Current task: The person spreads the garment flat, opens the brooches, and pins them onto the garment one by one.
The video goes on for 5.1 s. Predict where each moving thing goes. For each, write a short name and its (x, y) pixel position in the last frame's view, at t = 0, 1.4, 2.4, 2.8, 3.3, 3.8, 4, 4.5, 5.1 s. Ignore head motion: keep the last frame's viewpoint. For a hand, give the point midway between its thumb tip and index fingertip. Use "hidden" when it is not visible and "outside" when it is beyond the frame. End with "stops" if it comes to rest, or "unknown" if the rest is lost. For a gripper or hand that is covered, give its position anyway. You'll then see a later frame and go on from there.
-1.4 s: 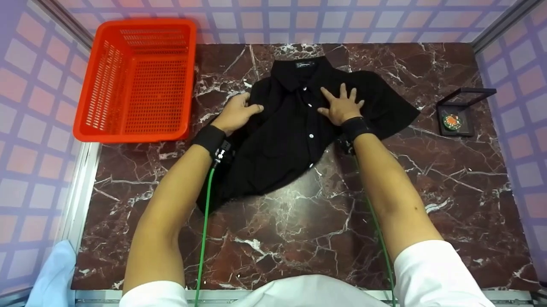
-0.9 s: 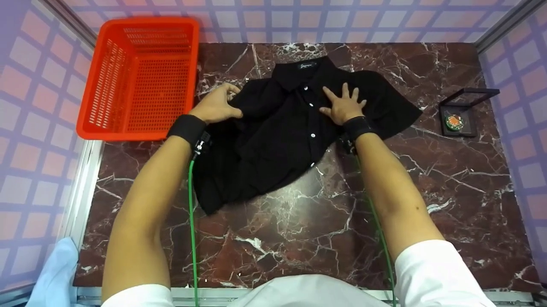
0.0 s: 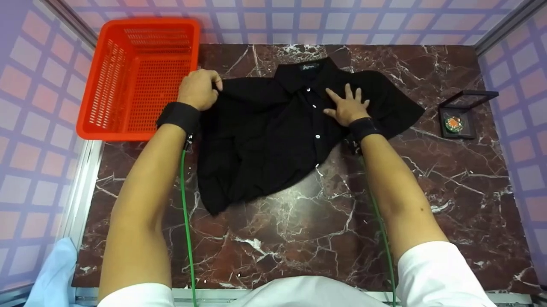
left hand: (213, 87) (281, 122) (239, 185) (234, 198) (236, 200) (236, 206) (233, 208) (232, 214) (242, 221)

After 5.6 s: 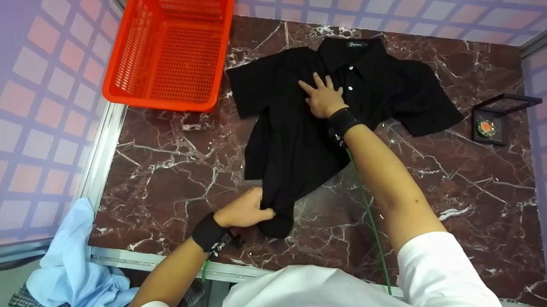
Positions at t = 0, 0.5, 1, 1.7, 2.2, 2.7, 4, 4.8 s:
black short-sleeved button shirt: (325, 132) (327, 133) (324, 137) (331, 133) (334, 137) (333, 139) (338, 145) (337, 142)
left hand: (270, 208) (284, 205) (284, 206) (283, 204) (287, 213) (271, 153) (321, 110) (321, 111)

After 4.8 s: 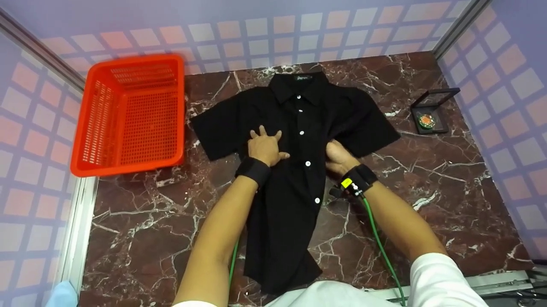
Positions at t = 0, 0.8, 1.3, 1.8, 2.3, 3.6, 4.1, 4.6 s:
right hand: (308, 138) (334, 152) (351, 169) (365, 192) (379, 186) (385, 203) (388, 216) (395, 219)

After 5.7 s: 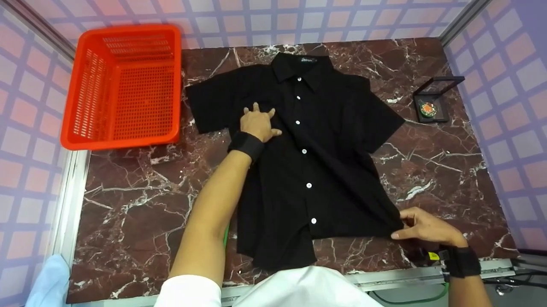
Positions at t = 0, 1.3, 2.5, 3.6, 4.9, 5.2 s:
left hand: (275, 117) (268, 107) (231, 103) unknown
right hand: (389, 229) (390, 165) (365, 103) (379, 94) (330, 231) (330, 231)

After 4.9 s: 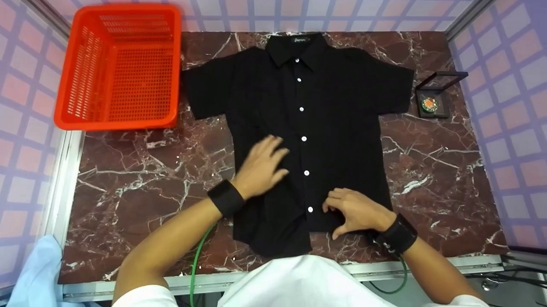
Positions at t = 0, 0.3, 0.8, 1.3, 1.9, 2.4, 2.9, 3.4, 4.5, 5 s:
round orange and green brooch with white back: (430, 104) (430, 104) (430, 104) (430, 104) (430, 104) (430, 104) (430, 104) (430, 104) (430, 102) (405, 95)
left hand: (283, 156) (300, 168) (288, 173) (288, 173) unknown
right hand: (326, 222) (325, 222) (326, 213) (329, 213) (327, 223) (329, 228) (318, 243) (351, 157) (425, 100) (403, 88)

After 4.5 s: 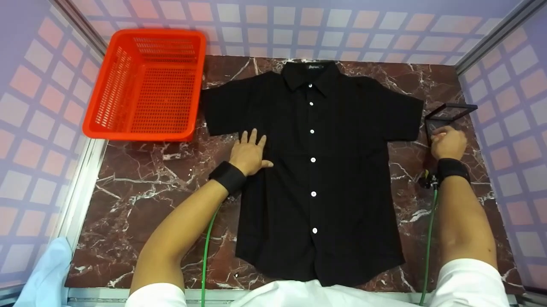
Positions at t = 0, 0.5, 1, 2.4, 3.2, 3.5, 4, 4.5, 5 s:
round orange and green brooch with white back: (439, 132) (414, 124) (364, 143) (367, 125) (388, 117) (388, 114) (361, 110) (351, 108) (349, 110)
right hand: (435, 130) (412, 116) (359, 141) (361, 122) (385, 113) (387, 106) (357, 107) (347, 106) (344, 107)

